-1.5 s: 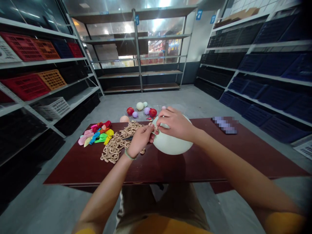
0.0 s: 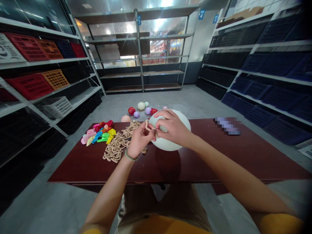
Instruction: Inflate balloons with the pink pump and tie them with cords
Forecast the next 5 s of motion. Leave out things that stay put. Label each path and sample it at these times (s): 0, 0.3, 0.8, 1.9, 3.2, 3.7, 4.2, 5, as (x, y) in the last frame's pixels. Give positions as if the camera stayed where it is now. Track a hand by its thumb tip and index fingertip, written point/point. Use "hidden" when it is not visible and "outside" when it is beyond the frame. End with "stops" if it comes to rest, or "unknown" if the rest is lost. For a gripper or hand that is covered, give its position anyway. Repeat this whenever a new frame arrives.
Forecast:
white balloon: (170, 131) (170, 131) (169, 130) (160, 119) (153, 114) (133, 107) (145, 98) (154, 117)
beige cord: (151, 127) (147, 127) (150, 129) (149, 131) (153, 137) (150, 122) hidden hidden
left hand: (157, 129)/(154, 130) (152, 128)/(150, 128) (154, 130)/(152, 131) (153, 130)/(153, 131) (156, 136)/(156, 139) (148, 127)/(151, 129) (136, 108)/(133, 103) (106, 133)/(108, 132)
right hand: (156, 129)/(158, 131) (156, 128)/(157, 131) (156, 128)/(156, 131) (161, 130)/(158, 128) (165, 120)/(175, 108) (160, 116)/(170, 104) (149, 107)/(148, 97) (126, 130)/(122, 131)

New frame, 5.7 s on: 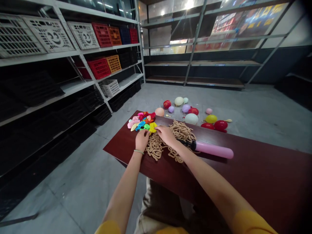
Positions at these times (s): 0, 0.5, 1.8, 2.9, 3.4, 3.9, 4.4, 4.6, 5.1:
yellow balloon: (153, 127) (181, 132) (214, 141) (181, 125) (160, 122) (162, 122) (171, 126) (169, 127) (166, 128)
pink hand pump: (207, 149) (207, 149) hidden (203, 148) (206, 146) (202, 147) (200, 146) (198, 146) (223, 165)
left hand: (149, 132)/(150, 133) (180, 126)/(179, 128) (209, 139)/(215, 144) (190, 127)/(187, 124) (171, 122)/(164, 118) (172, 122)/(168, 119) (177, 124)/(178, 124) (174, 124)/(178, 125) (173, 123)/(175, 128)
right hand: (158, 130)/(154, 129) (192, 136)/(188, 134) (217, 147)/(215, 147) (206, 153)/(205, 140) (212, 155)/(211, 139) (209, 156)/(206, 140) (206, 154)/(207, 143) (205, 154)/(205, 142) (235, 177)/(235, 162)

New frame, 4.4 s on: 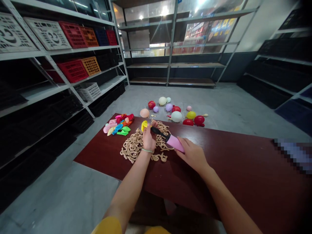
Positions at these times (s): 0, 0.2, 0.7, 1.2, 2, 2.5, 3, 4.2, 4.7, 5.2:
yellow balloon: (144, 125) (142, 127) (140, 129) (140, 124) (139, 118) (144, 118) (144, 118) (123, 127) (128, 125) hidden
pink hand pump: (173, 142) (171, 142) (192, 156) (172, 146) (167, 149) (162, 145) (163, 146) (183, 137) (187, 134) (178, 136)
right hand: (177, 148)/(177, 138) (175, 148)/(175, 137) (200, 165)/(200, 152) (175, 154)/(177, 141) (171, 161)/(171, 144) (166, 158)/(168, 141) (168, 159)/(169, 143) (193, 140)/(192, 132) (198, 139)/(196, 130) (188, 142)/(186, 132)

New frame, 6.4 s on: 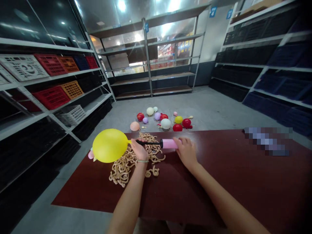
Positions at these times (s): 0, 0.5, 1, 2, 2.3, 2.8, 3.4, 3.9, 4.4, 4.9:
yellow balloon: (110, 145) (115, 138) (118, 138) (107, 142) (112, 137) (111, 147) (108, 145) (105, 146) (113, 142) (114, 144)
left hand: (134, 138)/(136, 141) (135, 136)/(137, 138) (137, 138)/(139, 140) (132, 138)/(133, 140) (138, 137)/(139, 139) (134, 140)/(139, 142) (132, 139)/(135, 141) (130, 138)/(134, 140) (137, 137)/(142, 139) (141, 139)/(146, 141)
right hand: (179, 147)/(174, 139) (183, 143)/(177, 135) (178, 145)/(172, 137) (177, 148)/(172, 139) (174, 148)/(169, 140) (175, 149)/(170, 141) (178, 149)/(173, 139) (185, 145)/(181, 138) (180, 145)/(173, 137) (177, 148)/(171, 138)

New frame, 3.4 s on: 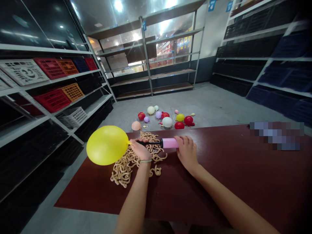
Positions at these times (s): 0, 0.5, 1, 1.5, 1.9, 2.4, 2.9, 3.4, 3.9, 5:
yellow balloon: (108, 145) (105, 146) (113, 142) (115, 144) (106, 141) (110, 139) (113, 146) (108, 145) (103, 145) (107, 146)
pink hand pump: (168, 143) (175, 140) (168, 140) (167, 142) (172, 140) (172, 141) (167, 144) (168, 143) (175, 141) (168, 142)
left hand: (132, 139)/(136, 141) (130, 137)/(134, 139) (138, 136)/(142, 138) (142, 138)/(147, 140) (133, 139)/(136, 140) (137, 137)/(141, 138) (142, 137)/(148, 140) (137, 140)/(142, 142) (131, 137)/(134, 139) (140, 135)/(145, 138)
right hand: (180, 147)/(175, 137) (187, 143)/(183, 135) (182, 142)/(175, 134) (179, 145)/(173, 136) (186, 143)/(179, 134) (186, 144)/(179, 136) (180, 148)/(173, 139) (182, 147)/(174, 137) (187, 144)/(180, 135) (182, 145)/(174, 135)

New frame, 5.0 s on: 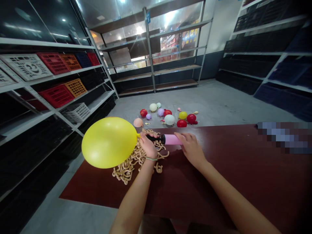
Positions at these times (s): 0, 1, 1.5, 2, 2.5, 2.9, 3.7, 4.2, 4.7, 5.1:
yellow balloon: (109, 142) (108, 141) (109, 143) (114, 140) (100, 139) (102, 121) (166, 109) (187, 112) (190, 120) (178, 109)
pink hand pump: (171, 140) (177, 138) (177, 138) (170, 141) (176, 138) (169, 153) (171, 156) stops
left hand: (142, 132)/(147, 135) (138, 132)/(142, 135) (139, 132)/(144, 134) (145, 134)/(151, 136) (129, 130)/(133, 132) (129, 124)/(132, 129) (166, 137)/(163, 144) (174, 139)/(169, 147) (161, 135)/(161, 143) (156, 136)/(156, 138)
right hand: (185, 143)/(177, 133) (189, 142)/(182, 132) (189, 141)/(182, 132) (181, 145)/(173, 135) (187, 142)/(179, 133) (181, 153)/(170, 145) (176, 136)/(160, 129) (174, 132)/(168, 130) (173, 136)/(168, 134) (165, 132)/(155, 130)

